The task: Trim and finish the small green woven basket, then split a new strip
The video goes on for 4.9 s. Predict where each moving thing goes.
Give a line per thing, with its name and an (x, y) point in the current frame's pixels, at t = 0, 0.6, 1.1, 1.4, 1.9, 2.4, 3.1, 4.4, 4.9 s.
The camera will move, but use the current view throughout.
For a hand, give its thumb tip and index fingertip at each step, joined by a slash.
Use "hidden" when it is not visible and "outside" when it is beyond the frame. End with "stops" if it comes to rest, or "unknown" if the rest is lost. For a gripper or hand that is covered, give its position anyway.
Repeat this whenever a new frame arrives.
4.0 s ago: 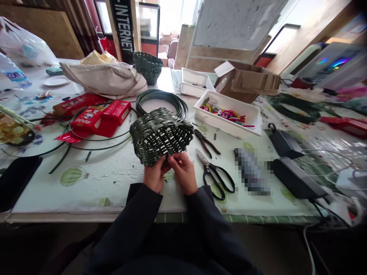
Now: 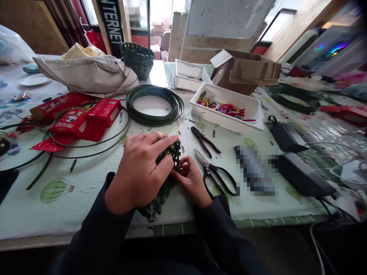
small green woven basket: (159, 183) (160, 176) (161, 183) (164, 186) (153, 172) (155, 177) (149, 177) (149, 181) (145, 193)
left hand: (169, 154)/(178, 138) (164, 145)/(174, 132) (172, 150)/(180, 136) (173, 150)/(181, 136) (157, 138)/(165, 126) (163, 145)/(172, 130) (161, 142)/(171, 130) (168, 148)/(177, 135) (166, 156)/(174, 139)
right hand: (170, 171)/(180, 166) (172, 172)/(179, 160) (170, 170)/(177, 158) (170, 172)/(180, 153) (173, 165)/(171, 163) (170, 169)/(165, 168) (174, 176)/(176, 180) (171, 176)/(175, 172) (168, 176)/(171, 172)

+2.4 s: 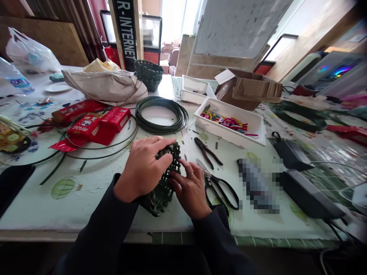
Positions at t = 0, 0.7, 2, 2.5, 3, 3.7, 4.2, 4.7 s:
small green woven basket: (161, 180) (156, 179) (156, 182) (152, 192) (149, 188) (149, 183) (150, 190) (148, 187)
left hand: (169, 152)/(177, 140) (167, 149)/(176, 139) (173, 156)/(181, 144) (170, 162)/(179, 148) (165, 160)/(176, 146) (164, 158)/(176, 148) (171, 161)/(180, 152) (165, 154)/(176, 147)
right hand: (172, 176)/(168, 174) (176, 183)/(178, 188) (173, 183)/(177, 180) (170, 183)/(174, 180) (172, 184)/(176, 183) (174, 186)/(177, 189) (175, 189)/(175, 190) (173, 190)/(171, 187)

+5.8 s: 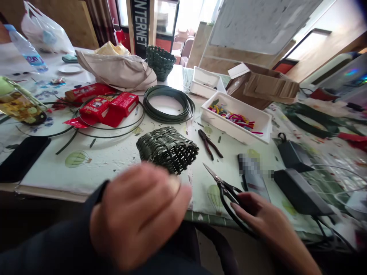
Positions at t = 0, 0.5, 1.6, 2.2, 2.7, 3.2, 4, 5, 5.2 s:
small green woven basket: (167, 150) (166, 153) (176, 157) (177, 157) (179, 157) (182, 156) (175, 148) (170, 131) (170, 130)
black-handled scissors: (229, 196) (206, 188) (209, 197) (230, 204) (214, 178) stops
left hand: (181, 196)/(193, 187) (164, 190)/(169, 183) (169, 193)/(173, 188) (169, 187)/(175, 181) (153, 188)/(159, 183) (166, 179)/(162, 168) (162, 170)/(157, 183) (172, 153)/(177, 146) (171, 149)/(177, 142)
right hand: (230, 202)/(236, 201) (212, 194)/(212, 194) (221, 204)/(217, 200) (241, 218)/(237, 210) (214, 179)/(217, 175) (181, 187)/(176, 182) (179, 177)/(180, 179) (179, 154)/(185, 161) (177, 148)/(182, 157)

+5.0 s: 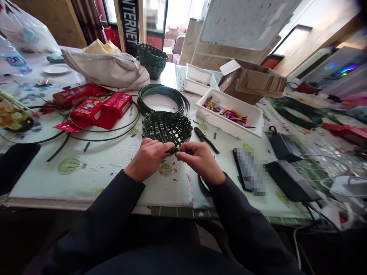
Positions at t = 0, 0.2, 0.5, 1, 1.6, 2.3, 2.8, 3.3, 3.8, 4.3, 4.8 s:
left hand: (170, 153)/(174, 146) (169, 149)/(174, 142) (169, 150)/(174, 145) (170, 152)/(172, 146) (172, 149)/(174, 145) (169, 131)/(170, 129) (172, 116)/(176, 111) (174, 117)/(176, 118) (173, 114)/(171, 116) (171, 114)/(170, 114) (170, 114)/(169, 113)
right hand: (177, 154)/(183, 161) (174, 148)/(179, 157) (176, 153)/(187, 159) (177, 149)/(181, 153) (179, 141)/(180, 149) (169, 138)/(176, 152) (169, 125)/(175, 136) (171, 125)/(173, 117) (174, 114)/(172, 115) (173, 108)/(173, 115) (174, 111)/(173, 113)

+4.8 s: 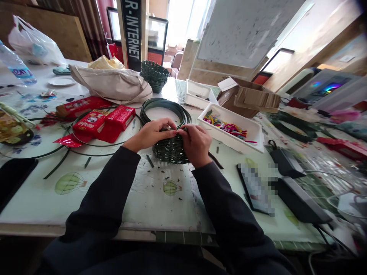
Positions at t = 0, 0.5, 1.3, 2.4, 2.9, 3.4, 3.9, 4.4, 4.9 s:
small green woven basket: (171, 147) (173, 146) (176, 149) (177, 154) (177, 154) (178, 153) stops
left hand: (177, 133)/(175, 131) (177, 132)/(175, 131) (181, 137)/(182, 134) (183, 143)/(181, 140) (183, 142)/(180, 139) (185, 139)/(183, 140) (184, 137)/(183, 136) (184, 137)/(184, 134) (182, 140)/(184, 136)
right hand: (180, 129)/(179, 130) (181, 134)/(179, 128) (192, 132)/(178, 124) (188, 143)/(193, 147) (188, 142)/(191, 144) (191, 135)/(185, 134) (189, 133)/(183, 130) (187, 134)/(181, 132) (185, 135)/(176, 127)

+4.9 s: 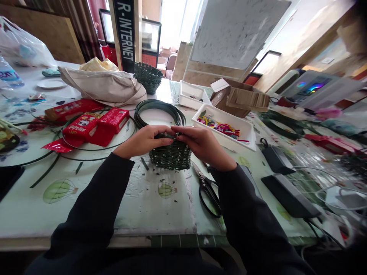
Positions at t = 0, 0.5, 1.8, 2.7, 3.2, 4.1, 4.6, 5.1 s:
small green woven basket: (170, 152) (165, 176) (168, 181) (167, 189) (167, 189) (168, 188) (172, 186) (174, 183)
black-handled scissors: (206, 189) (206, 189) (233, 206) (231, 244) (228, 237) (211, 226) (202, 226) (201, 223)
left hand: (174, 141)/(176, 137) (168, 155)/(176, 142) (183, 147)/(180, 150) (188, 151)/(184, 158) (190, 154)/(185, 157) (189, 150)/(185, 158) (190, 152)/(184, 158) (187, 153)/(188, 156)
right hand: (178, 137)/(168, 129) (171, 149)/(163, 122) (226, 207)/(224, 210) (239, 201)/(227, 273) (229, 200)/(227, 264) (213, 222)/(210, 246) (202, 234)/(202, 243) (198, 231)/(196, 237)

